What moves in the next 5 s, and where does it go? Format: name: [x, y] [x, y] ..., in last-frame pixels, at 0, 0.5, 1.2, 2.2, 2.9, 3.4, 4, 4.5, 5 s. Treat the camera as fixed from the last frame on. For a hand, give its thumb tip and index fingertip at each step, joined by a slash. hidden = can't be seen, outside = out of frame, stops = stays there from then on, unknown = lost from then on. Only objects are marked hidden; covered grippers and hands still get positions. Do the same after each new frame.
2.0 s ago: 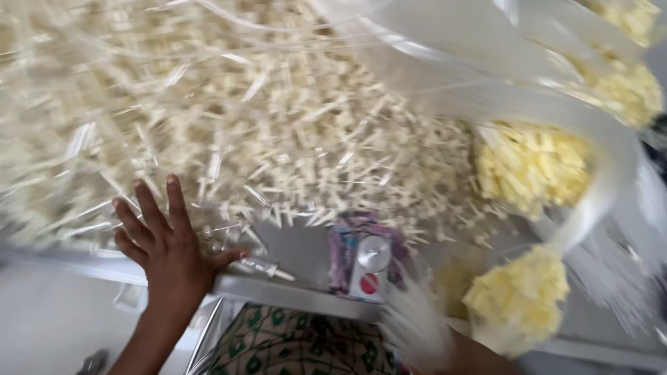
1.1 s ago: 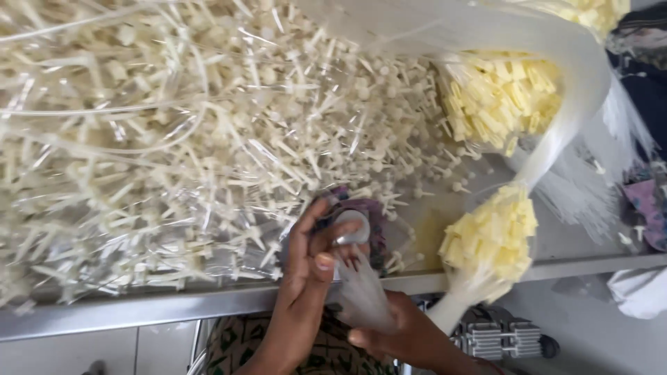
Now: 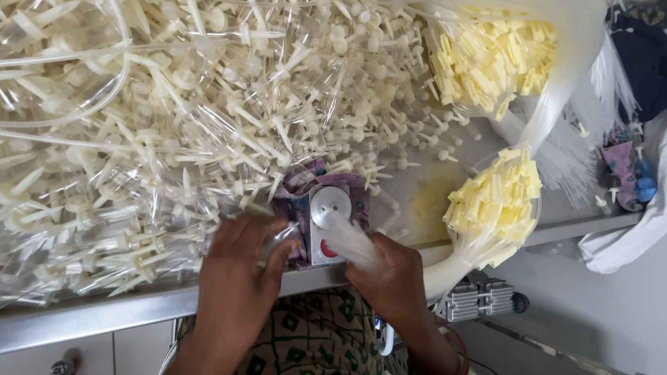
bundle of clear tubes: [354, 246] [405, 259] [365, 252] [372, 282] [401, 250] [409, 260] [389, 274] [370, 257] [408, 261]
clear drip chamber with white spike: [279, 242] [336, 281] hidden hidden hidden hidden hidden hidden hidden
clear drip chamber with white spike: hidden hidden hidden [236, 221] [234, 239] [333, 283] [333, 291] hidden hidden
clear drip chamber with white spike: hidden hidden hidden hidden hidden [235, 223] [235, 223] [225, 214] [337, 280]
left hand: [290, 252]/[284, 222] [329, 287]/[343, 271] [262, 232]/[262, 212] [330, 302]/[332, 287] [250, 249]/[242, 206] [322, 278]/[341, 274] [324, 298]/[330, 280] [259, 234]/[247, 220] [330, 290]/[345, 268]
right hand: [353, 264]/[362, 244] [358, 281]/[361, 273] [355, 268]/[359, 256] [348, 298]/[347, 282] [360, 267]/[364, 248] [362, 283]/[361, 277] [358, 294]/[358, 278] [357, 271]/[360, 252] [356, 280]/[358, 273]

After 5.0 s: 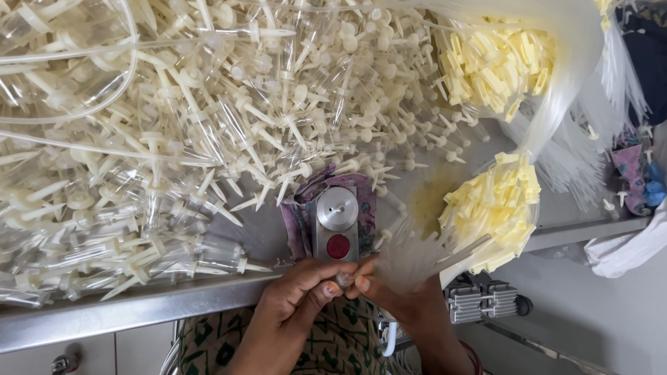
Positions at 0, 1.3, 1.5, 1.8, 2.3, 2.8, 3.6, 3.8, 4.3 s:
bundle of clear tubes: [413, 262] [365, 251] [402, 261] [408, 264] [403, 272] [379, 260] [385, 247] [389, 249] [387, 236]
clear drip chamber with white spike: hidden [245, 211] [338, 279] [338, 285] [335, 288] hidden hidden hidden hidden
clear drip chamber with white spike: hidden hidden hidden hidden hidden hidden hidden [219, 191] [268, 228]
left hand: [333, 290]/[350, 268] [258, 236]/[250, 196] [322, 282]/[338, 256] [338, 294]/[348, 270] [334, 296]/[340, 274] [389, 324]/[398, 287] [298, 259]/[303, 254] [255, 211]/[240, 200] [272, 241]/[273, 213]
right hand: [361, 281]/[362, 274] [355, 273]/[358, 254] [359, 280]/[364, 265] [361, 284]/[364, 271] [357, 291]/[359, 281] [359, 309]/[360, 279] [358, 282]/[360, 271] [362, 276]/[363, 272] [361, 260]/[363, 255]

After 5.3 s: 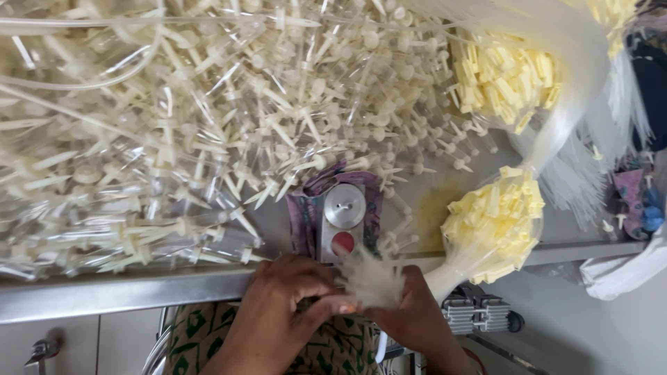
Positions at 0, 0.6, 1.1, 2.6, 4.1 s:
bundle of clear tubes: [373, 279] [408, 253] [390, 242] [357, 248] [399, 251]
clear drip chamber with white spike: hidden [197, 201] [315, 252] hidden hidden
left hand: [336, 299]/[343, 288] [227, 266]/[244, 236] [314, 269]/[320, 244] [263, 246]/[274, 223] [261, 217]/[278, 184]
right hand: [365, 301]/[381, 272] [377, 272]/[379, 266] [362, 265]/[369, 248] [356, 270]/[364, 250] [370, 271]/[371, 263]

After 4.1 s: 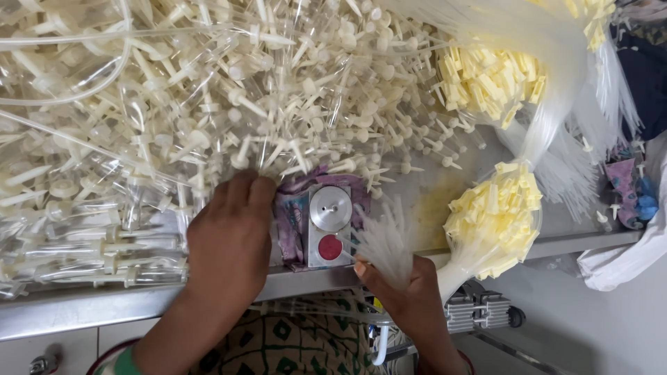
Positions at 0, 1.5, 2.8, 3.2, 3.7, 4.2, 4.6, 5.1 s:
bundle of clear tubes: [390, 250] [380, 259] [403, 263] [438, 244] [418, 244] [455, 256] [448, 260] [404, 229]
clear drip chamber with white spike: hidden [231, 220] [329, 285] hidden hidden hidden hidden hidden
left hand: [249, 222]/[264, 189] [262, 273]/[267, 250] [318, 297]/[333, 272] [352, 346]/[347, 300] [267, 282]/[272, 267] [40, 191]/[38, 164] outside [35, 213]/[105, 173]
right hand: [361, 271]/[362, 263] [355, 273]/[362, 261] [351, 282]/[352, 279] [375, 268]/[377, 256] [373, 276]/[376, 262] [367, 262]/[372, 251] [369, 260]/[375, 252] [359, 257]/[362, 248]

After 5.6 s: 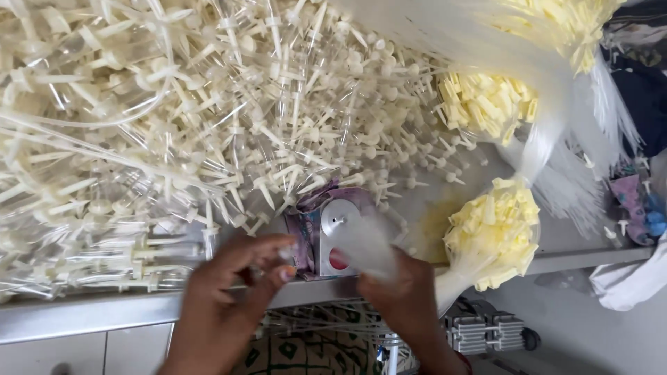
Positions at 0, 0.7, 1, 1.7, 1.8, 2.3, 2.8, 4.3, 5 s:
bundle of clear tubes: [370, 248] [419, 262] [371, 311] [380, 263] [359, 258] [426, 265] [393, 283] [452, 266] [431, 253]
clear drip chamber with white spike: [281, 255] [349, 288] [327, 301] hidden hidden hidden hidden hidden hidden
clear drip chamber with white spike: hidden hidden hidden [277, 216] [295, 219] [358, 289] [345, 301] hidden hidden
left hand: [286, 275]/[289, 246] [339, 297]/[355, 273] [349, 307]/[351, 298] [272, 239]/[276, 200] [283, 248]/[286, 206] [345, 295]/[362, 276] [349, 304]/[358, 297] [329, 309]/[343, 291] [374, 313]/[373, 299]
right hand: [363, 271]/[366, 257] [369, 288]/[371, 282] [363, 330]/[364, 305] [368, 284]/[370, 263] [362, 284]/[368, 258] [375, 288]/[373, 283] [366, 318]/[371, 290] [393, 277]/[392, 266] [400, 286]/[404, 270]

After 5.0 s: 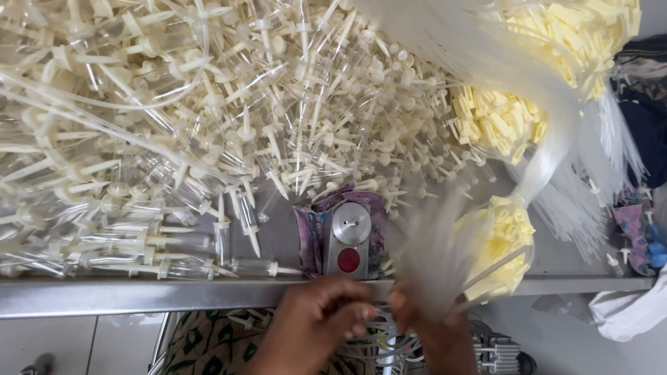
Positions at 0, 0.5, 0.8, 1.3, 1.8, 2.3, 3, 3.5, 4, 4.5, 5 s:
bundle of clear tubes: [434, 266] [403, 255] [364, 253] [427, 273] [395, 283] [402, 263] [425, 270] [393, 287] [401, 270] [435, 273] [391, 297]
clear drip chamber with white spike: [245, 214] [240, 209] [276, 210] [359, 293] [335, 304] hidden hidden hidden hidden hidden hidden
clear drip chamber with white spike: [256, 268] [256, 268] [256, 268] [256, 268] [256, 268] [256, 268] [358, 288] [339, 301] hidden hidden hidden
clear drip chamber with white spike: hidden hidden hidden hidden hidden hidden [310, 235] [310, 235] [309, 237] [362, 290] [329, 302]
left hand: [374, 322]/[374, 308] [265, 239]/[264, 226] [272, 231]/[271, 186] [349, 301]/[363, 285] [341, 316]/[351, 291] [288, 301]/[309, 277] [349, 297]/[361, 279] [343, 309]/[346, 300] [328, 268]/[323, 257] [355, 300]/[366, 281] [336, 317]/[346, 303]
right hand: [401, 297]/[405, 282] [377, 283]/[381, 276] [366, 288]/[372, 264] [379, 295]/[379, 289] [362, 314]/[392, 285] [369, 301]/[374, 287] [379, 290]/[380, 284] [382, 308]/[375, 301] [374, 297]/[384, 281] [382, 293]/[378, 288] [363, 317]/[371, 299]

